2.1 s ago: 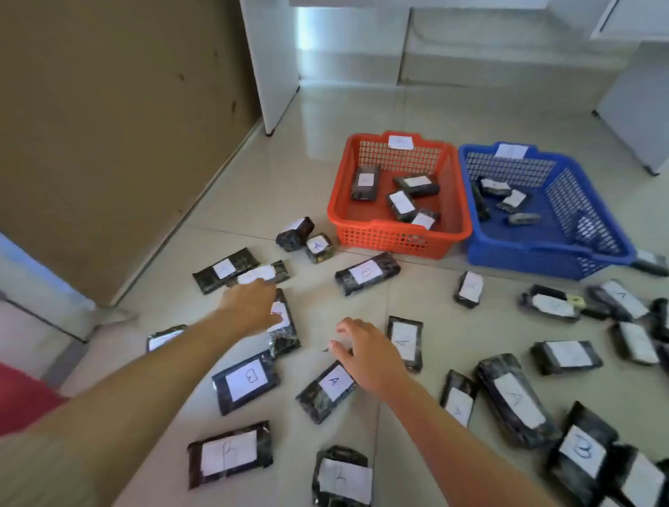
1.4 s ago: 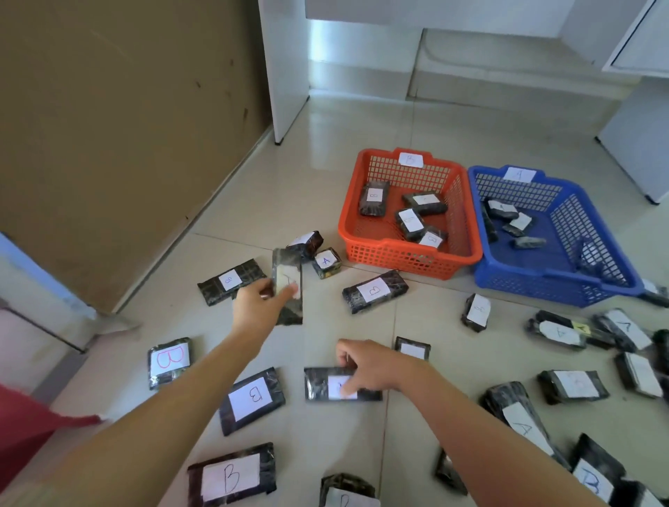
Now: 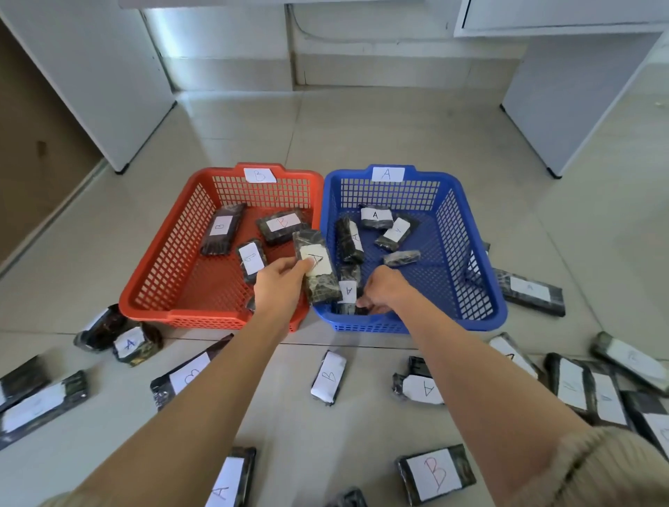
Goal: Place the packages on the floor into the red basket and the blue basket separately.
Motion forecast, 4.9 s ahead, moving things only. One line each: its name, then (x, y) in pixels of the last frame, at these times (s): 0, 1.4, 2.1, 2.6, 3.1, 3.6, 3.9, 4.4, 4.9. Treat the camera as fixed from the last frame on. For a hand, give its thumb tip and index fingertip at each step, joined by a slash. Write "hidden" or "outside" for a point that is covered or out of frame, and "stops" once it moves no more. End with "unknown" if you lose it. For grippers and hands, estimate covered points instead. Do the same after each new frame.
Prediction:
long dark package with cream A label: (316, 266) (348, 287) stops
short black package with A label: (230, 481) (230, 481) (167, 398) (196, 253) (129, 256) (189, 235) (335, 241) (378, 293) (382, 300)
small package with white B label: (328, 377) (325, 380) (263, 372) (295, 258) (202, 291) (191, 293) (186, 294) stops
left hand: (311, 258)/(310, 261) (252, 411)/(247, 407) (165, 391)/(157, 374) (188, 247)/(176, 245) (121, 255)/(109, 251) (180, 227)/(174, 221) (291, 243)/(288, 246) (333, 284)/(307, 252) (200, 392)/(190, 363)
right hand: (355, 303)/(367, 302) (327, 372)/(327, 357) (244, 366)/(266, 347) (297, 253)/(303, 235) (203, 285)/(206, 272) (229, 216)/(224, 215) (345, 238)/(347, 231) (383, 299)/(393, 279) (289, 329)/(298, 315)

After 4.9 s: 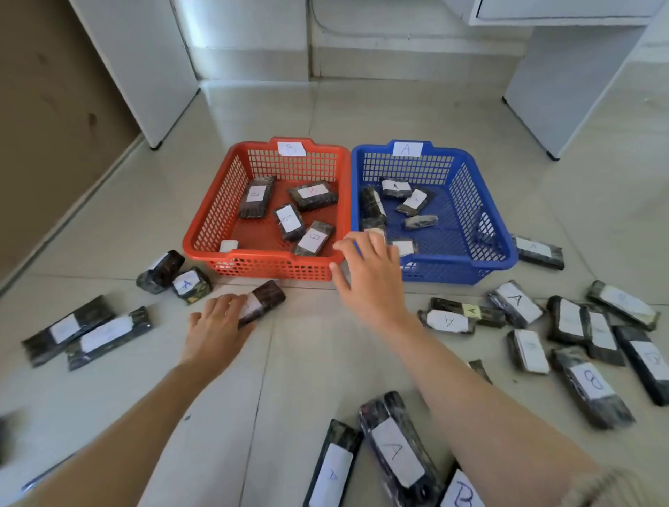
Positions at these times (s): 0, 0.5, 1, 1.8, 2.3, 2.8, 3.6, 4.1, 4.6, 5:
long black package with red B label: (251, 306) (310, 331) (207, 219) (252, 193) (388, 197) (381, 213) (326, 202) (256, 229) (308, 239) (308, 237)
large black package with A label: (398, 451) (397, 460) (319, 231) (341, 177) (453, 234) (439, 250) stops
left hand: (250, 324)/(240, 301) (320, 354)/(306, 318) (233, 220)/(199, 223) (271, 199)/(236, 197) (403, 204)/(372, 199) (393, 221)/(363, 204) (277, 190)/(265, 191) (200, 223)/(205, 229) stops
right hand: (336, 260)/(341, 250) (366, 441)/(376, 391) (324, 206)/(330, 206) (350, 156)/(368, 158) (454, 209)/(465, 213) (442, 226)/(451, 228) (342, 179)/(353, 180) (266, 205)/(264, 195) (309, 219)/(323, 205) (295, 240)/(316, 211)

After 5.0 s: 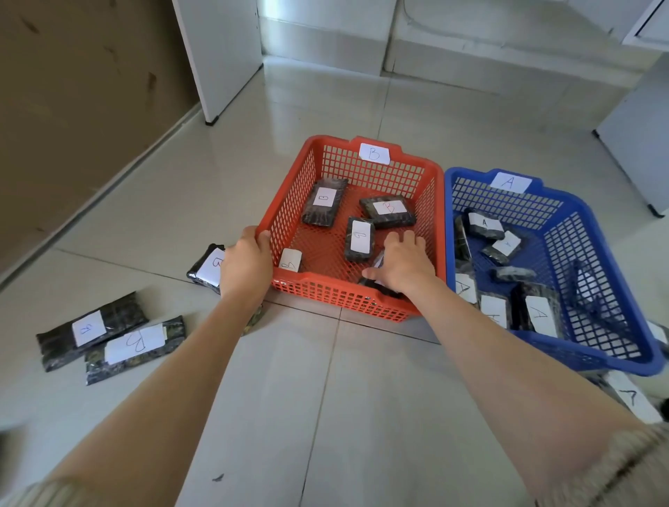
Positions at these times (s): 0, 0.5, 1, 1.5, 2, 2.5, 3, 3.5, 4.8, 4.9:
chunky black package with B label: (211, 268) (212, 272) (129, 225) (325, 225) (325, 266) stops
small dark package with blue A label: (254, 318) (254, 318) (222, 311) (414, 209) (434, 243) (517, 265) (504, 317) (509, 320) stops
dark package with rounded A label: (539, 408) (539, 408) (539, 408) (539, 408) (539, 408) (539, 408) (539, 408) (537, 409) (559, 270) (554, 262)
slim black package with yellow A label: (571, 400) (571, 400) (571, 400) (571, 400) (571, 400) (571, 400) (571, 400) (571, 400) (484, 222) (488, 226)
left hand: (262, 225)/(262, 232) (218, 269)/(192, 250) (131, 216)/(112, 222) (326, 216)/(314, 199) (320, 255)/(320, 246) (477, 263)/(453, 224) (459, 277)/(448, 252) (456, 409)/(451, 393) (492, 251)/(472, 241) (492, 252)/(474, 241)
right hand: (363, 266)/(391, 234) (232, 229)/(237, 217) (220, 315)/(217, 293) (396, 206)/(408, 184) (421, 242)/(433, 221) (509, 253)/(515, 242) (506, 279)/(511, 287) (530, 410)/(540, 382) (557, 254)/(568, 252) (551, 246)/(565, 234)

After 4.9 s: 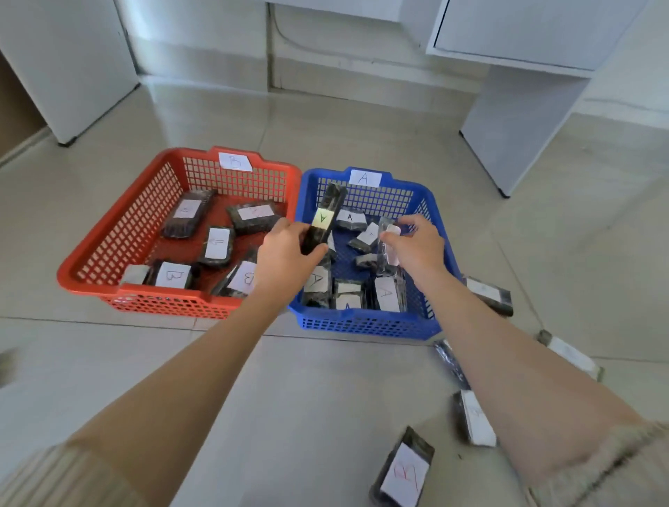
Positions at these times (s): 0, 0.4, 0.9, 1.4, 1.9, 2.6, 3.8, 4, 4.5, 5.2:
dark package with rounded A label: (389, 244) (411, 247) (405, 259) stops
slim black package with yellow A label: (323, 217) (337, 225) (356, 227) (414, 246) stops
dark box package with red B label: (403, 473) (403, 473) (403, 473) (403, 473) (403, 473) (307, 346) (99, 207) (117, 217) (171, 205) (162, 221)
small package with full-face B label: (475, 418) (475, 418) (475, 418) (475, 418) (475, 418) (436, 408) (155, 249) stops
left hand: (324, 241)/(312, 233) (336, 243)/(320, 230) (356, 242)/(341, 233) (419, 248)/(408, 261) (447, 311)/(435, 310) (318, 375)/(298, 334) (100, 221)/(79, 202) (119, 230)/(102, 199) (119, 234)/(81, 201) (19, 236)/(33, 228)
right hand: (382, 229)/(396, 217) (402, 243)/(407, 226) (445, 232)/(446, 221) (447, 249)/(443, 233) (471, 298)/(470, 286) (433, 402)/(440, 381) (170, 242)/(166, 234) (139, 177)/(144, 175) (183, 205)/(188, 197) (98, 211)/(119, 202)

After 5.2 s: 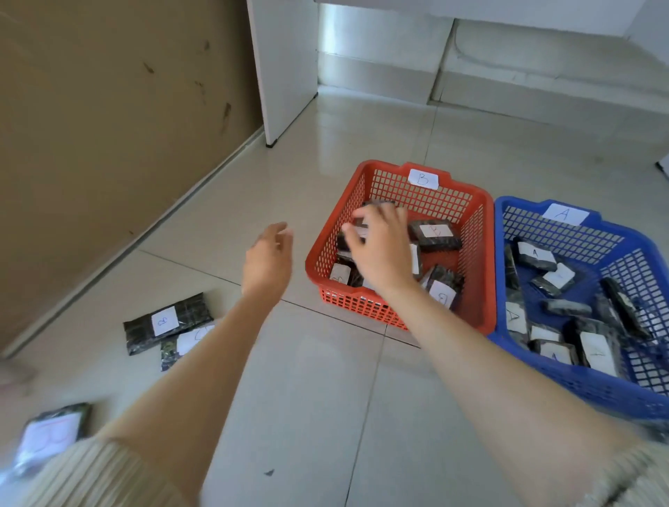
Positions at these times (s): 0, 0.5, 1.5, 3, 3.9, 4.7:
long black package with blue B label: (166, 321) (151, 345) (402, 252) (450, 291) stops
long dark package with wide B label: (188, 343) (199, 350) (452, 256) hidden hidden hidden
square dark package with red B label: (50, 437) (50, 437) (50, 437) (50, 437) (51, 419) (368, 209)
flat wide black package with B label: hidden (155, 505) hidden hidden (216, 418) (434, 217)
left hand: (285, 229)/(285, 222) (161, 332)/(149, 340) (400, 239)/(393, 236) (287, 348)/(285, 321) (93, 435)/(30, 400) (384, 219)/(348, 195)
right hand: (347, 219)/(357, 212) (214, 353)/(210, 318) (464, 256)/(460, 242) (350, 322)/(356, 299) (223, 425)/(224, 402) (446, 226)/(441, 218)

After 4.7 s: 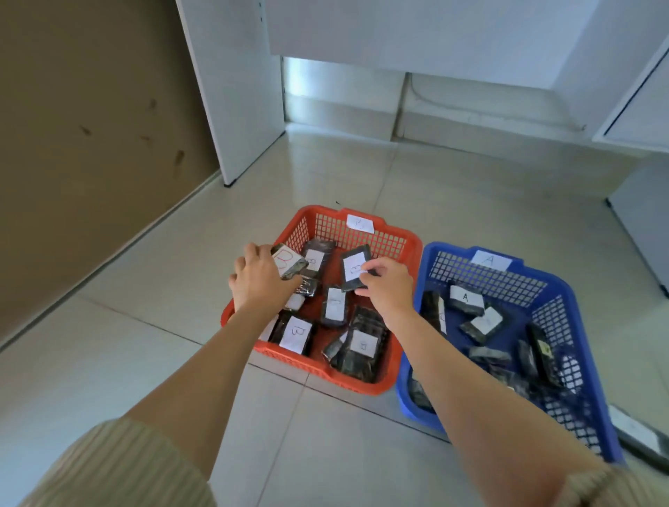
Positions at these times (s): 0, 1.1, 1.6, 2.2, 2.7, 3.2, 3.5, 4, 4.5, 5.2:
square dark package with red B label: (287, 261) (318, 258) (337, 269) (336, 271) (336, 271) (336, 271) (336, 271) (336, 271) hidden hidden
flat wide black package with B label: (356, 267) (316, 251) stops
black package with large B label: outside outside outside outside outside outside (142, 310) (296, 264) (341, 266) hidden
rounded camouflage package with B label: outside outside outside outside outside outside (248, 330) (375, 286) (380, 295) (380, 295)
left hand: (301, 271)/(271, 247) (299, 268)/(273, 236) (279, 263)/(276, 240) (81, 430)/(91, 412) outside outside (122, 301)/(102, 296) (290, 248)/(283, 244) (334, 253)/(332, 242) (379, 257)/(381, 250)
right hand: (365, 276)/(360, 269) (327, 269)/(334, 257) (348, 269)/(351, 260) (150, 408)/(166, 387) outside outside (236, 334)/(236, 308) (373, 288)/(369, 270) (398, 277)/(398, 251) (403, 285)/(420, 254)

